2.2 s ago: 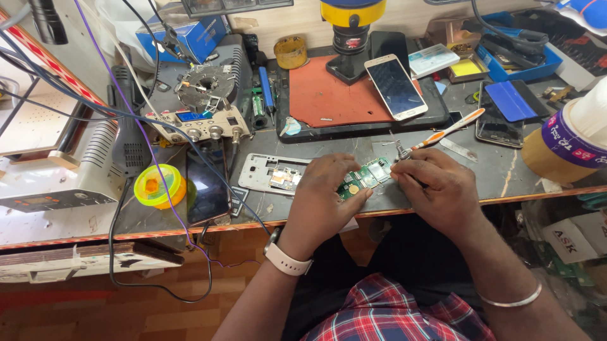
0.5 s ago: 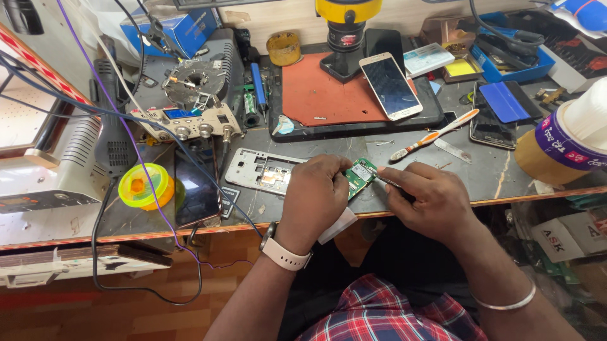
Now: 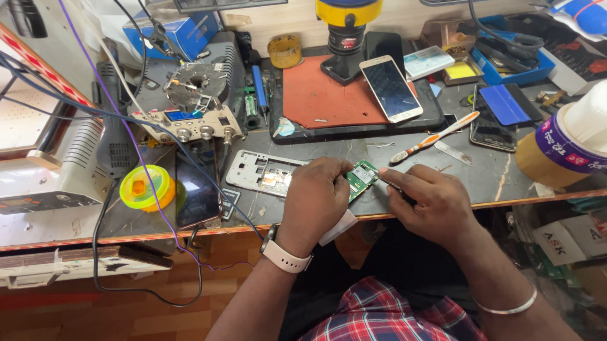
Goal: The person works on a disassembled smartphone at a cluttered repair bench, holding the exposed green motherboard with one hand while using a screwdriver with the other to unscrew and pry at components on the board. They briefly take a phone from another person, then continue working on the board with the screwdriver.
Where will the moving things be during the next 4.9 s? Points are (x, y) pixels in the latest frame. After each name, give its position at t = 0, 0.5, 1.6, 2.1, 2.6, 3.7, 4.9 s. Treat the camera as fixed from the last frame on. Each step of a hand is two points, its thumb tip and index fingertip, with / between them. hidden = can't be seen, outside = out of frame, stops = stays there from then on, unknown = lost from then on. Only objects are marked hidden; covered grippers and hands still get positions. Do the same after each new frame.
green phone motherboard: (357, 181) (350, 178) (340, 151) (341, 151) (356, 160) (370, 182) (368, 181)
silver precision screwdriver: (396, 188) (403, 176) (401, 183) (405, 184) (404, 176) (409, 171) (409, 172)
left hand: (340, 177)/(347, 169) (341, 170)/(335, 154) (339, 159)/(336, 144) (340, 159)/(336, 144) (354, 170)/(356, 150) (361, 179)/(372, 156) (360, 174)/(374, 160)
right hand: (389, 190)/(381, 172) (398, 183)/(394, 159) (397, 191)/(396, 172) (402, 188)/(401, 170) (401, 183)/(401, 163) (407, 179)/(407, 161) (406, 179)/(406, 163)

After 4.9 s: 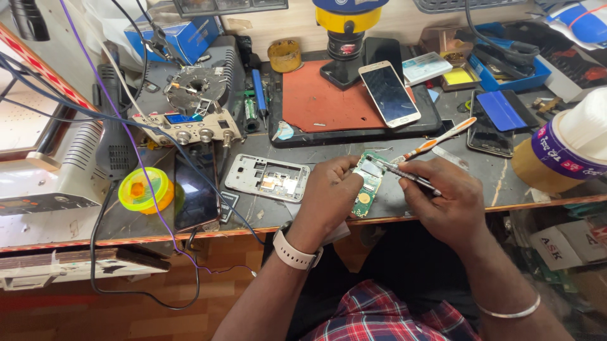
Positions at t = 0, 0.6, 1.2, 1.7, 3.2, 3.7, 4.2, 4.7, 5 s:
green phone motherboard: (366, 184) (367, 184) (366, 184) (367, 183) (357, 166) (363, 185) (370, 194) stops
silver precision screwdriver: (406, 175) (406, 177) (407, 177) (410, 176) (442, 170) (441, 153) (409, 168) (404, 168) (403, 169)
left hand: (358, 176)/(372, 163) (357, 177)/(372, 164) (356, 177)/(371, 164) (357, 177)/(372, 164) (352, 182)/(341, 140) (361, 187)/(361, 149) (362, 179)/(361, 161) stops
right hand: (404, 182)/(404, 166) (403, 183)/(402, 165) (404, 184)/(403, 167) (407, 183)/(406, 166) (438, 168)/(436, 165) (427, 150)/(422, 145) (403, 174)/(400, 159) (395, 178)/(394, 164) (393, 179)/(393, 165)

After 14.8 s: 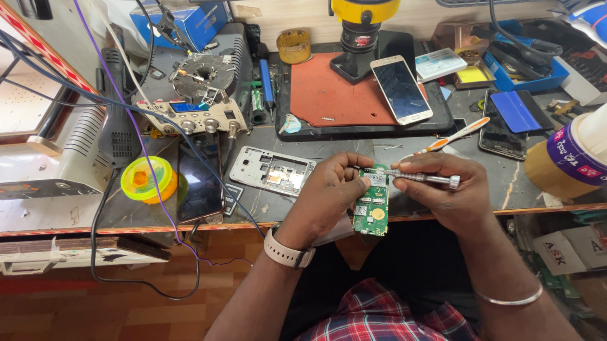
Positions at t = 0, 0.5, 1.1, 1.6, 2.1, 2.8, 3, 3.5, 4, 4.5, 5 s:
green phone motherboard: (372, 200) (373, 187) (373, 177) (368, 175) (364, 166) stops
silver precision screwdriver: (416, 177) (438, 159) (439, 164) (441, 169) (425, 170) (418, 177) (420, 177) (416, 179) (415, 182) stops
left hand: (369, 182)/(373, 165) (363, 174)/(359, 147) (362, 175)/(363, 145) (360, 178)/(354, 144) (357, 180)/(363, 154) (356, 184)/(364, 158) (356, 184)/(366, 159) (355, 184)/(365, 159) (357, 183)/(365, 158) stops
right hand: (400, 187)/(402, 169) (420, 164)/(417, 158) (423, 165)/(420, 163) (421, 173)/(420, 168) (404, 177)/(403, 168) (396, 184)/(395, 174) (398, 182)/(397, 173) (398, 183)/(396, 173) (397, 187)/(395, 175) (391, 189)/(393, 175) (392, 188)/(394, 175)

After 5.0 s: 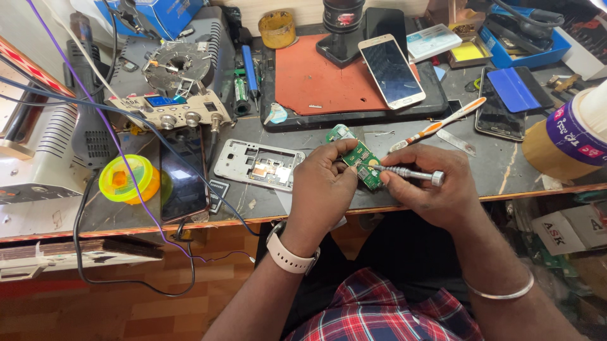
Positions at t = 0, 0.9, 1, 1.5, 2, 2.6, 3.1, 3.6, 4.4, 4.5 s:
silver precision screwdriver: (406, 172) (404, 172) (403, 170) (410, 169) (410, 172) (407, 168) (414, 165) (415, 162) (407, 167) (407, 165)

